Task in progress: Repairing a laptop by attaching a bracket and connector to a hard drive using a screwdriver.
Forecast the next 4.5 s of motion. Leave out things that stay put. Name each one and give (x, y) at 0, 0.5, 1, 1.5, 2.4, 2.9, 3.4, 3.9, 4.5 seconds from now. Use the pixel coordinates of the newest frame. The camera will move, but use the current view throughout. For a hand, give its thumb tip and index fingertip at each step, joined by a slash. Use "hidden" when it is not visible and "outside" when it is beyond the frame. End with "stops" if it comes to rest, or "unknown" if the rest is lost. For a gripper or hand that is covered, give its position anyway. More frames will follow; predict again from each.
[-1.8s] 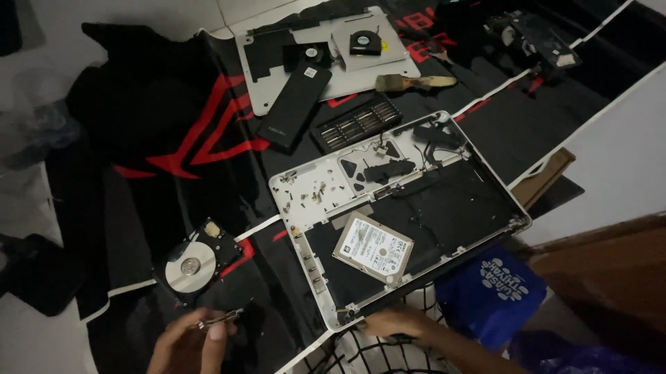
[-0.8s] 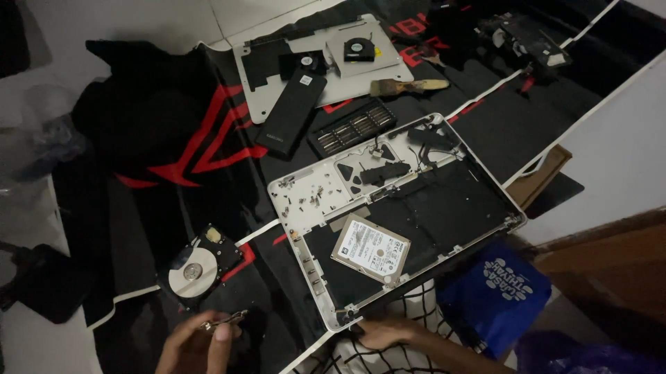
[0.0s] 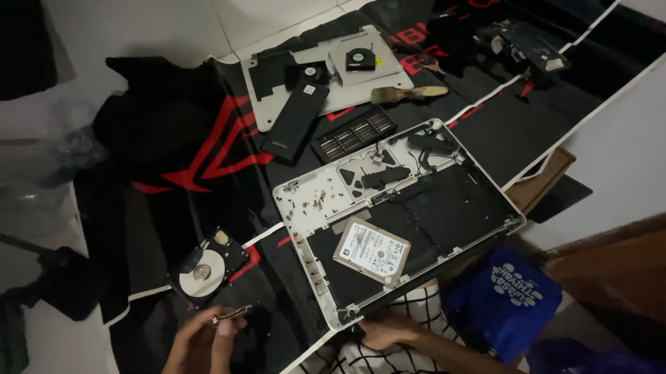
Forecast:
small metal magnet bracket: (232, 314) (228, 312) (273, 323) (334, 308) (355, 315) (368, 347) (407, 341) (404, 348) (310, 317)
black and white screwdriver: hidden (378, 337) (479, 222) (447, 211) (447, 219) (447, 219) (447, 219) (447, 219) (442, 215)
left hand: (232, 319)/(220, 306) (233, 320)/(223, 313) (282, 336)/(270, 329) (335, 317)/(329, 305) (328, 352)/(324, 322) (375, 345)/(365, 341) (400, 343)/(400, 329) (412, 360)/(406, 334) (298, 324)/(303, 315)
right hand: (370, 333)/(369, 332) (391, 353)/(366, 321) (475, 241)/(469, 230) (441, 221)/(438, 200) (436, 291)/(414, 267) (371, 349)/(375, 336) (414, 334)/(419, 325) (419, 332)/(420, 334) (432, 225)/(427, 205)

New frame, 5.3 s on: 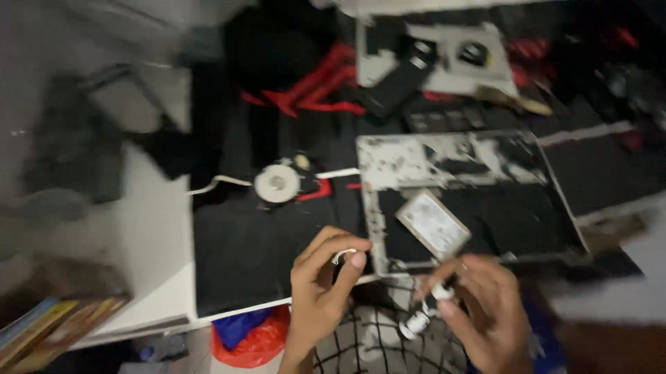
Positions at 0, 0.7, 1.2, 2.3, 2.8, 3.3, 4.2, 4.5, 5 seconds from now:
small metal magnet bracket: (344, 255) (275, 227) (340, 282) (379, 288) (387, 286) (397, 313) (413, 315) (409, 313) (401, 310)
black and white screwdriver: (430, 306) (463, 271) hidden (439, 304) (450, 319) (464, 338) (481, 321) (484, 323) (472, 320)
left hand: (360, 250)/(369, 246) (269, 227)/(303, 228) (351, 276)/(364, 269) (384, 294)/(386, 287) (384, 286)/(387, 272) (411, 325)/(395, 302) (412, 350)/(406, 296) (405, 336)/(403, 297) (386, 328)/(394, 295)
right hand: (447, 299)/(465, 253) (460, 276)/(456, 262) (424, 215)/(426, 239) (418, 303)/(410, 278) (555, 350)/(599, 366) (423, 317)/(411, 304) (424, 316)/(427, 296) (420, 311)/(427, 297) (411, 308)/(421, 297)

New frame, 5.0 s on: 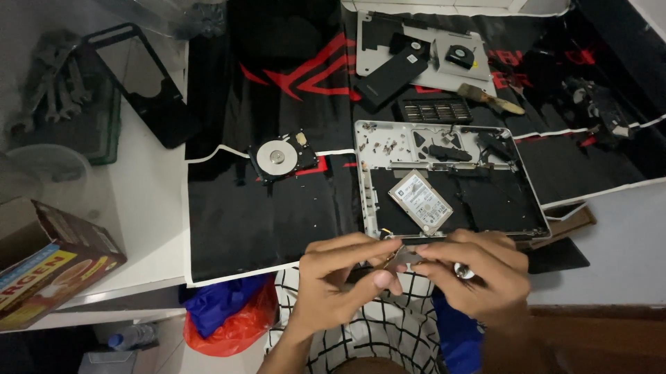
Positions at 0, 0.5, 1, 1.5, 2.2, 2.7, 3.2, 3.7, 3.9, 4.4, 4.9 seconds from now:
small metal magnet bracket: (403, 258) (406, 266) (417, 244) (393, 261) (397, 266) (401, 259) (404, 273) (396, 267) (404, 262) (410, 266) (396, 259)
black and white screwdriver: (461, 270) (464, 280) (466, 260) (450, 292) (452, 298) (459, 290) (463, 297) (452, 291) (459, 289) (457, 286) (444, 272)
left hand: (391, 270)/(399, 241) (389, 267)/(396, 253) (390, 267)/(394, 252) (388, 261)/(390, 255) (389, 263)/(399, 248) (389, 267)/(399, 251) (396, 274)/(394, 263) (393, 269)/(397, 257) (400, 259)/(403, 249) (401, 264)/(404, 253) (403, 261)/(421, 256)
right hand: (409, 260)/(419, 249) (417, 268)/(422, 250) (443, 249)/(433, 219) (412, 277)/(414, 277) (409, 260)/(416, 259) (405, 266)/(419, 257) (413, 279)/(424, 265) (411, 273)/(415, 267) (420, 269)/(424, 266) (420, 267)/(422, 261) (419, 265)/(412, 264)

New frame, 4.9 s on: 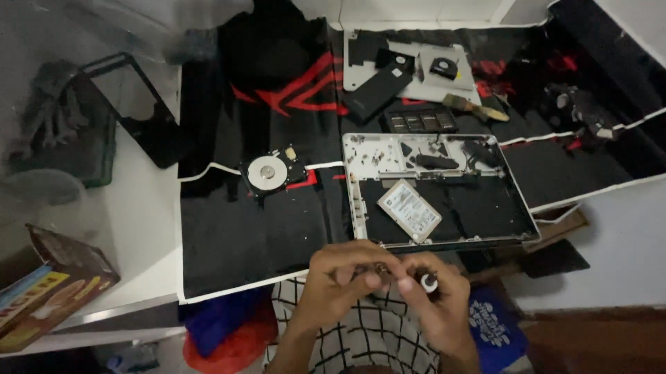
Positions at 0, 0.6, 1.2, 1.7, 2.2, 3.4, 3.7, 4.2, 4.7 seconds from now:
small metal magnet bracket: (379, 270) (393, 265) (387, 260) (372, 261) (393, 250) (394, 260) (390, 256) (417, 267) (423, 264)
black and white screwdriver: (428, 282) (438, 278) (435, 277) (438, 275) (441, 273) (443, 288) (441, 288) (467, 286) (479, 294)
left hand: (382, 272)/(400, 267) (379, 260)/(388, 250) (380, 259)/(383, 249) (369, 259)/(367, 257) (385, 252)/(384, 249) (391, 257)/(393, 246) (401, 259)/(403, 252) (426, 273)/(427, 257) (423, 271)/(426, 253)
right hand: (403, 275)/(398, 274) (410, 266)/(406, 259) (405, 270)/(399, 268) (516, 284)/(527, 277) (399, 259)/(406, 248) (396, 272)/(406, 258) (395, 269)/(402, 258) (424, 272)/(428, 259) (423, 277)/(442, 268)

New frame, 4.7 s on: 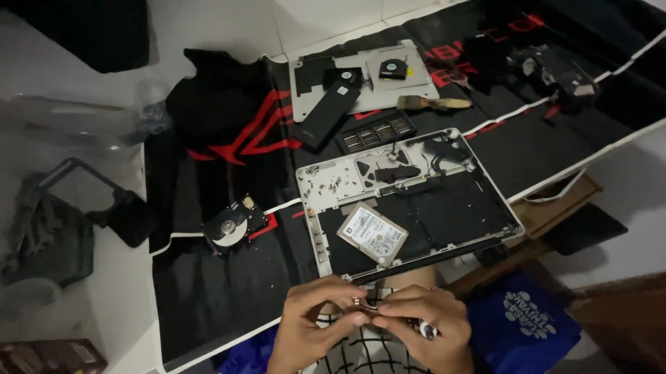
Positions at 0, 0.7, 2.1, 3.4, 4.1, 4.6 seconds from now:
small metal magnet bracket: (365, 305) (239, 271) (197, 261) (198, 263) (197, 268) (204, 266)
black and white screwdriver: (426, 329) (395, 331) (282, 236) hidden hidden (281, 244)
left hand: (368, 312)/(367, 292) (244, 286)/(231, 281) (200, 266)/(200, 262) (205, 263)/(207, 252) (210, 265)/(205, 260) (218, 266)/(207, 254)
right hand: (369, 318)/(381, 308) (364, 331)/(360, 327) (285, 242)/(269, 228) (261, 243)/(250, 235) (263, 234)/(252, 236) (239, 260)/(240, 259)

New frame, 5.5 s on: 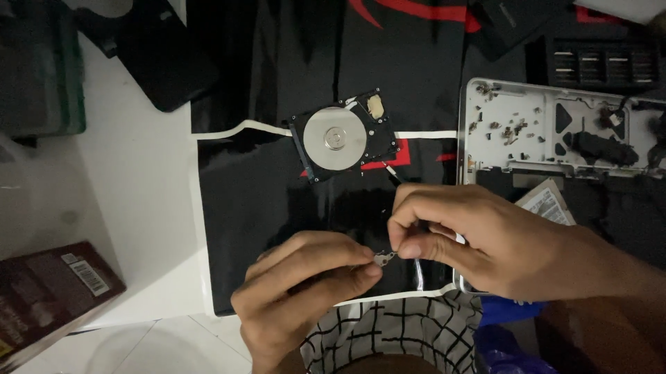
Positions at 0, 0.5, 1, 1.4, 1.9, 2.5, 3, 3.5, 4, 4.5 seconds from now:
small metal magnet bracket: (382, 258) (368, 241) (337, 217) (332, 200) (331, 195) (341, 206) (335, 212) stops
black and white screwdriver: (402, 184) (402, 184) (402, 184) (402, 184) (402, 184) (402, 184) (402, 184) (402, 184) (402, 184) (483, 201)
open hard drive with exposed platter: (342, 136) (342, 136) (342, 136) (342, 136) (345, 127) (491, 255) (480, 299) (484, 282) (298, 239) (244, 213)
left hand: (383, 274)/(375, 273) (371, 260)/(365, 246) (349, 218)/(334, 218) (332, 212)/(327, 209) (330, 208)/(333, 204) (339, 205)/(342, 200) (475, 313)/(453, 305) (454, 302)/(455, 284) (297, 255)/(271, 224) (235, 233)/(222, 211)
right hand: (401, 247)/(399, 259) (412, 226)/(412, 221) (384, 197)/(383, 193) (402, 168)/(376, 130) (370, 161)/(328, 96) (496, 301)/(576, 229) (498, 338)/(553, 317) outside/(552, 357) (479, 303)/(491, 242) (478, 213)/(467, 175)

